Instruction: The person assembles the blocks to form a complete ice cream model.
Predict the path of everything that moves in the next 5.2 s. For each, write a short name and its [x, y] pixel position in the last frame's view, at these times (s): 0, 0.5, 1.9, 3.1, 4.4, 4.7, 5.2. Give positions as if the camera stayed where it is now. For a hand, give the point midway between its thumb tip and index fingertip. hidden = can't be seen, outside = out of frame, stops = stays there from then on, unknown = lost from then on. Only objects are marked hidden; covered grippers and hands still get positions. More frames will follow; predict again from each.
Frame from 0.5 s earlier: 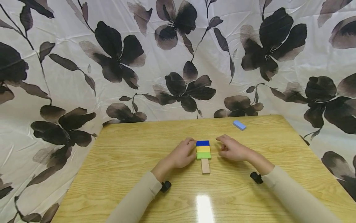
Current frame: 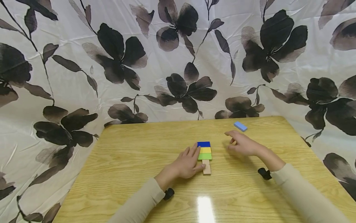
light blue block: [241, 126] [241, 126] [241, 126] [240, 127] [242, 127] [239, 126] [232, 129]
right hand: [220, 139] [226, 132] [239, 127] [238, 129] [239, 129] [236, 128] [230, 131]

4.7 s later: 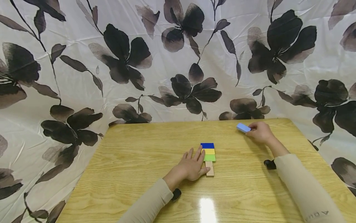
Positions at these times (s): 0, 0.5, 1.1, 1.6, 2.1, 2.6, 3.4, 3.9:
light blue block: [244, 128] [237, 130] [229, 134] [220, 137] [214, 140] [211, 140] [208, 141] [207, 141]
right hand: [241, 130] [235, 133] [226, 137] [218, 139] [211, 141] [208, 141] stops

